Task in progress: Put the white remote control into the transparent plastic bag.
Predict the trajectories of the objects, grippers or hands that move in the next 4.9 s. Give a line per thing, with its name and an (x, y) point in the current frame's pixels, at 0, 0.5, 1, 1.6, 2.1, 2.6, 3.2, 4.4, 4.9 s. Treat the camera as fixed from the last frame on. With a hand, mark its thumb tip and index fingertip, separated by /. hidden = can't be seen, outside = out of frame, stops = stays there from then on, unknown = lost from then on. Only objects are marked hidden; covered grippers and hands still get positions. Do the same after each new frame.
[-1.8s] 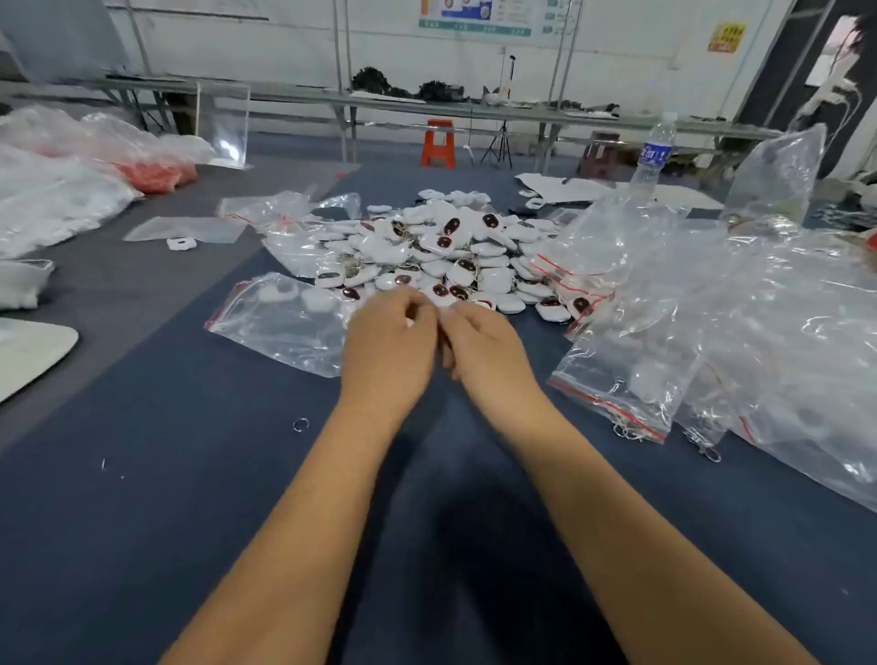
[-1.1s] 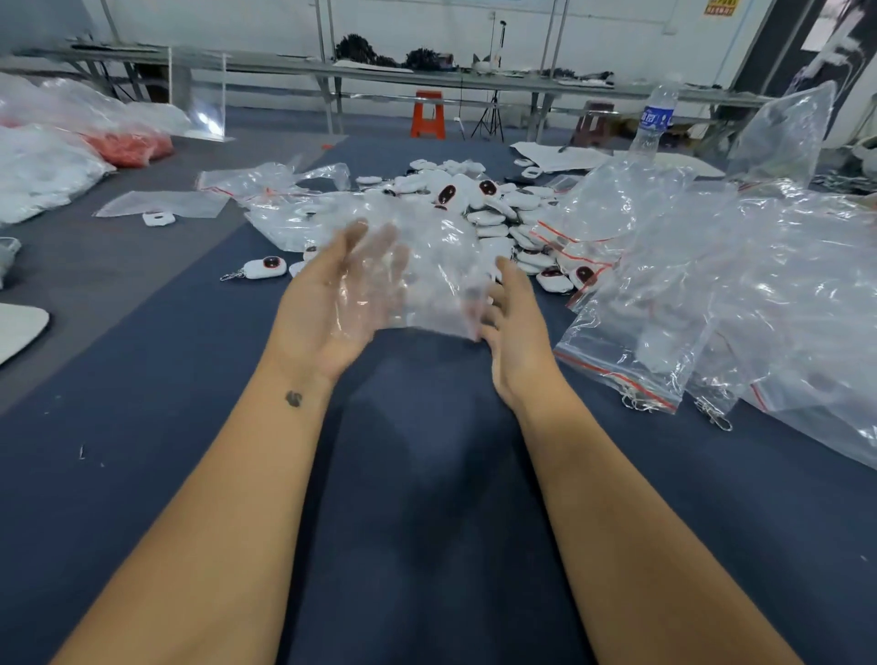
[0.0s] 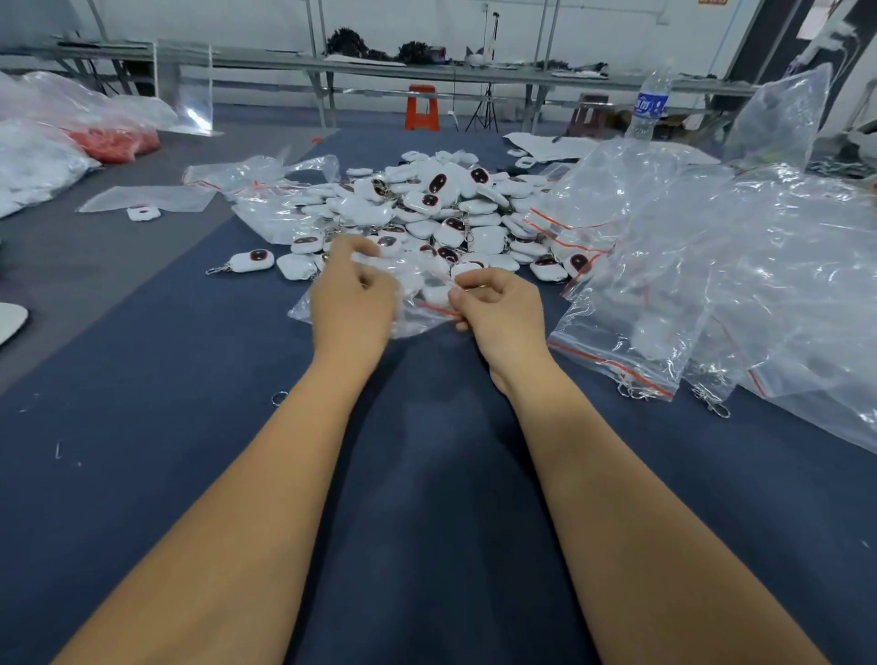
clear zip bag with red seal: (384, 295) (345, 278) (344, 277) (364, 272) (376, 267) (377, 266) (376, 266) (373, 268) (366, 276)
white keychain remote: (467, 270) (468, 279) (477, 289) (451, 298) (439, 292) (440, 296) (440, 292) (436, 301) (464, 265)
left hand: (374, 283)/(385, 258) (386, 305)/(411, 300) (385, 300)/(400, 275) (409, 295)/(424, 273) (426, 283)/(440, 279) (430, 287)/(443, 286) (430, 284)/(441, 283) (433, 294)/(439, 298) (412, 303)/(415, 252)
right hand: (445, 290)/(452, 282) (462, 296)/(460, 280) (476, 300)/(465, 270) (439, 298)/(450, 274) (446, 287)/(440, 278) (443, 288)/(438, 282) (442, 309)/(436, 279) (442, 298)/(426, 283) (475, 264)/(477, 256)

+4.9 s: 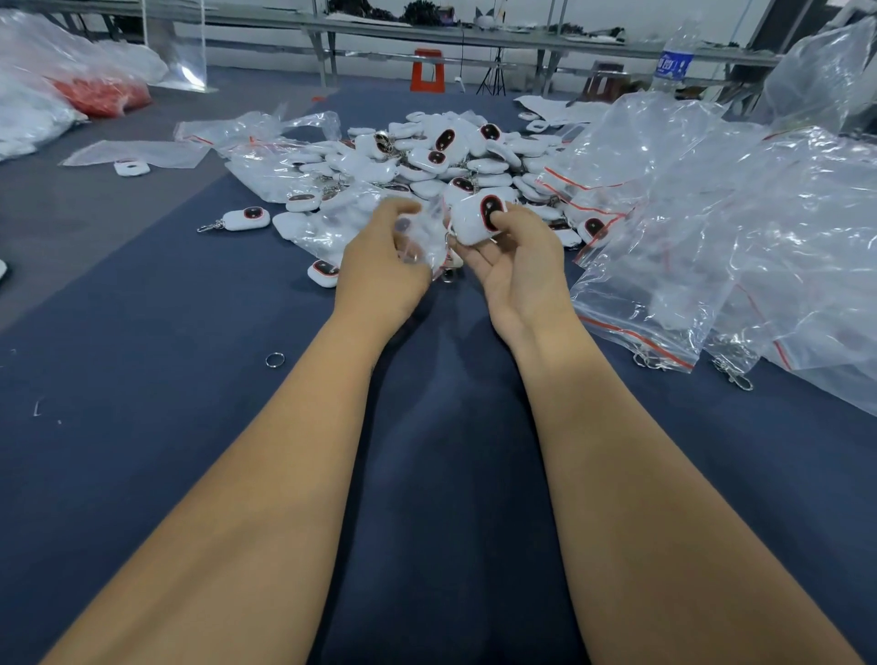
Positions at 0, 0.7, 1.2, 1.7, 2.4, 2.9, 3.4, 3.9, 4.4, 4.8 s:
clear zip bag with red seal: (367, 229) (357, 247) (349, 217) (276, 222) (316, 254) (326, 257) (330, 256) stops
white keychain remote: (476, 217) (438, 225) (337, 242) (221, 262) (292, 262) stops
white keychain remote: (323, 273) hidden hidden hidden (431, 288) (440, 248) (438, 237) (441, 245) stops
left hand: (417, 264)/(421, 209) (401, 203)/(412, 208) (316, 183)/(323, 184) (315, 181)/(326, 181) (381, 269)/(409, 259) (404, 258)/(425, 254) (402, 257)/(417, 259) (429, 242)/(424, 265) (422, 246)/(426, 264) (428, 240)/(419, 264)
right hand: (485, 222)/(488, 212) (438, 225)/(451, 220) (442, 234)/(438, 202) (329, 302)/(330, 264) (423, 276)/(440, 295) (438, 223)/(437, 233) (442, 254)/(436, 233) (445, 258)/(437, 240) (442, 238)/(430, 229) (441, 238)/(430, 229)

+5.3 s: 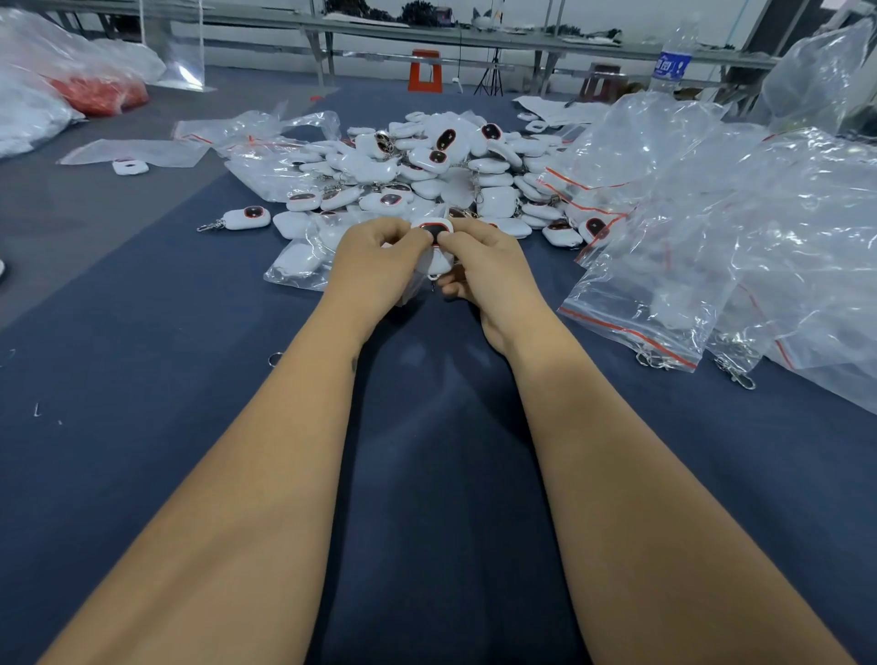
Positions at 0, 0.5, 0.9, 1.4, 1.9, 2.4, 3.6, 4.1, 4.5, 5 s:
clear zip bag with red seal: (337, 252) (342, 258) (340, 247) (343, 228) (349, 254) (342, 251) stops
white keychain remote: (434, 245) (456, 211) (437, 226) hidden hidden hidden hidden hidden hidden hidden
white keychain remote: hidden hidden hidden (472, 253) (466, 257) (457, 243) (439, 242) stops
left hand: (423, 232)/(423, 258) (413, 259)/(423, 243) (403, 221)/(416, 218) (340, 203)/(348, 196) (430, 274)/(437, 237) (417, 267)/(428, 250) (441, 241)/(427, 268) (438, 244)/(438, 266) (437, 239)/(438, 252) (432, 230)/(436, 242)
right hand: (440, 239)/(424, 230) (465, 220)/(467, 216) (432, 233)/(450, 229) (513, 238)/(494, 207) (461, 259)/(482, 265) (459, 254)/(473, 243) (437, 269)/(429, 248) (447, 244)/(431, 228) (444, 245)/(430, 230) (442, 244)/(426, 224)

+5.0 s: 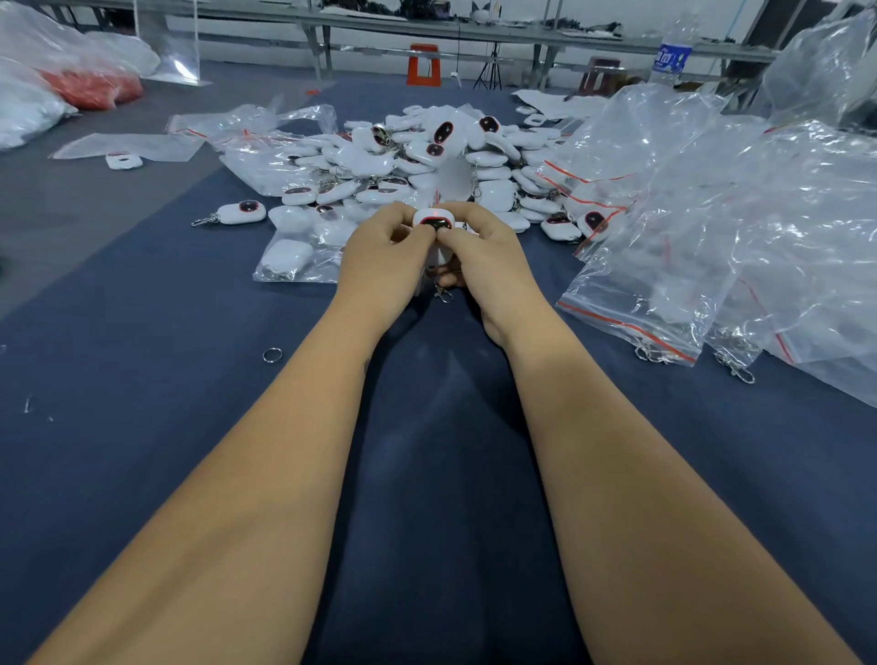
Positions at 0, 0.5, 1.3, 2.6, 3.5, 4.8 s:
clear zip bag with red seal: (334, 245) (342, 247) (349, 239) (307, 247) (330, 255) (325, 253)
white keychain remote: (434, 234) (470, 200) (416, 239) hidden hidden hidden
white keychain remote: hidden hidden hidden (460, 218) (456, 232) (443, 235)
left hand: (429, 224)/(433, 236) (415, 250)/(421, 227) (373, 202)/(386, 194) (367, 251)/(381, 217) (433, 271)/(422, 260) (430, 225)/(441, 229)
right hand: (439, 238)/(423, 217) (473, 213)/(480, 199) (476, 246)/(460, 206) (453, 240)/(455, 215) (458, 234)/(449, 215) (444, 243)/(431, 220)

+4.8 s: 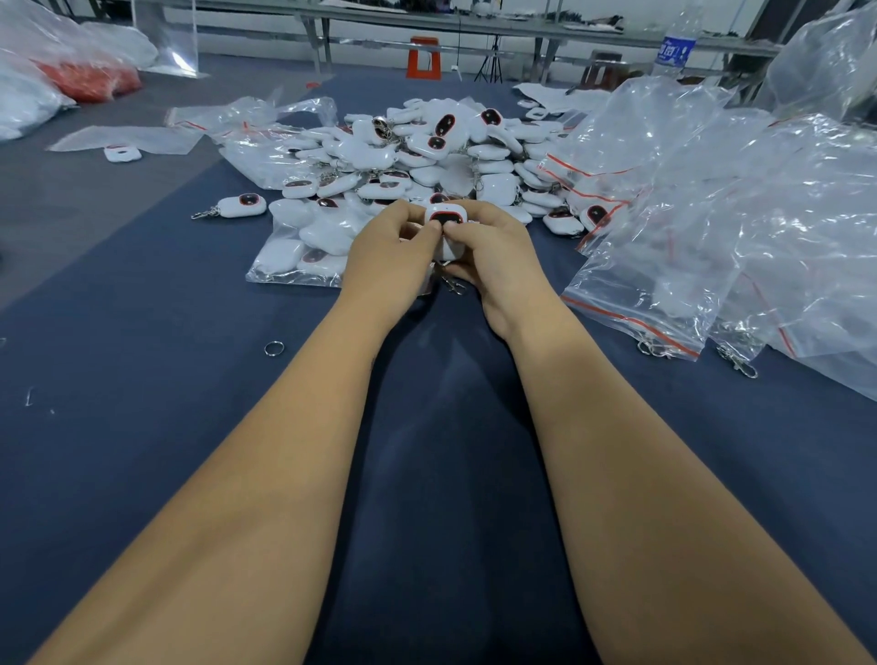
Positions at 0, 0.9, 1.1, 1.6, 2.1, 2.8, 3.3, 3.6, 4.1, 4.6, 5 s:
clear zip bag with red seal: (326, 247) (338, 243) (341, 243) (326, 195) (346, 247) (311, 245) (292, 247) stops
white keychain remote: hidden hidden hidden hidden hidden (431, 213) (456, 217) (431, 219) (445, 225) (445, 230) (444, 236)
left hand: (433, 218)/(443, 222) (412, 212)/(420, 191) (420, 216)/(428, 196) (294, 175)/(284, 142) (420, 254)/(442, 261) (395, 248)/(409, 242) (413, 240)/(437, 243) (428, 237)/(447, 234) (436, 237)/(454, 211) (440, 236)/(452, 218) (443, 241)/(454, 230)
right hand: (446, 237)/(433, 214) (428, 234)/(432, 225) (440, 238)/(443, 219) (489, 239)/(484, 211) (469, 253)/(464, 213) (427, 232)/(425, 198) (465, 224)/(457, 205) (440, 239)/(431, 205) (433, 251)/(435, 234) (444, 250)/(437, 232) (456, 229)/(444, 236)

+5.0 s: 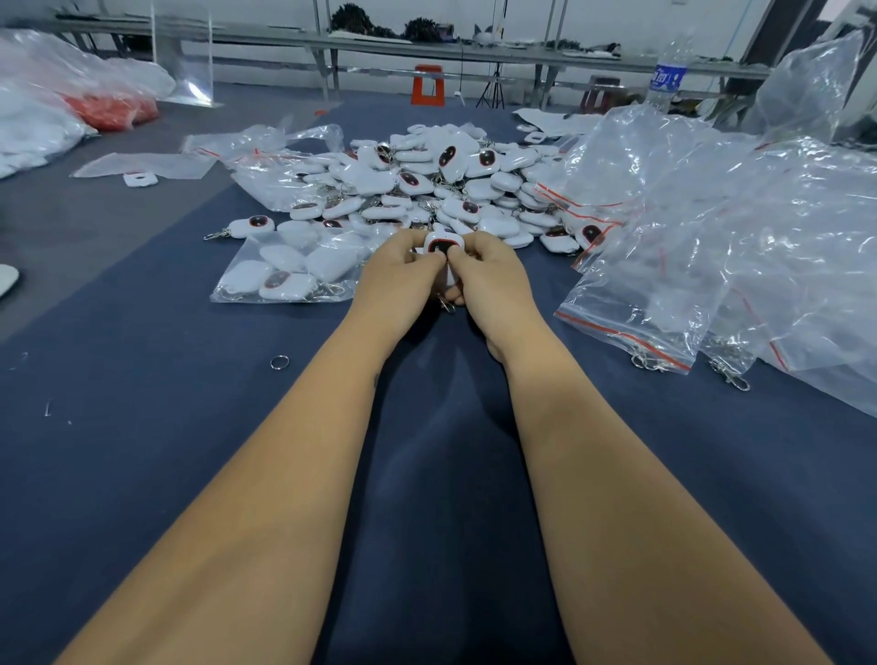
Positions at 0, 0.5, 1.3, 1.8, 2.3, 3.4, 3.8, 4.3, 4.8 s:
clear zip bag with red seal: (293, 265) (293, 265) (294, 266) (326, 272) (329, 268) (312, 276) (311, 276) stops
white keychain remote: (443, 255) (439, 254) (471, 229) (444, 232) hidden hidden hidden hidden hidden
white keychain remote: hidden hidden hidden hidden hidden (443, 273) (455, 271) (471, 239) (435, 247)
left hand: (442, 260)/(452, 249) (436, 256)/(446, 246) (406, 266)/(384, 219) (401, 254)/(399, 219) (408, 235)/(412, 194) (388, 272)/(403, 267) (423, 278)/(420, 260) (426, 252)/(415, 227) (425, 224)/(442, 228)
right hand: (454, 248)/(443, 254) (450, 248)/(437, 252) (473, 231)/(486, 232) (434, 247)/(450, 234) (415, 271)/(410, 290) (482, 271)/(460, 245) (447, 271)/(470, 269) (461, 246)/(470, 238) (434, 265)/(433, 236)

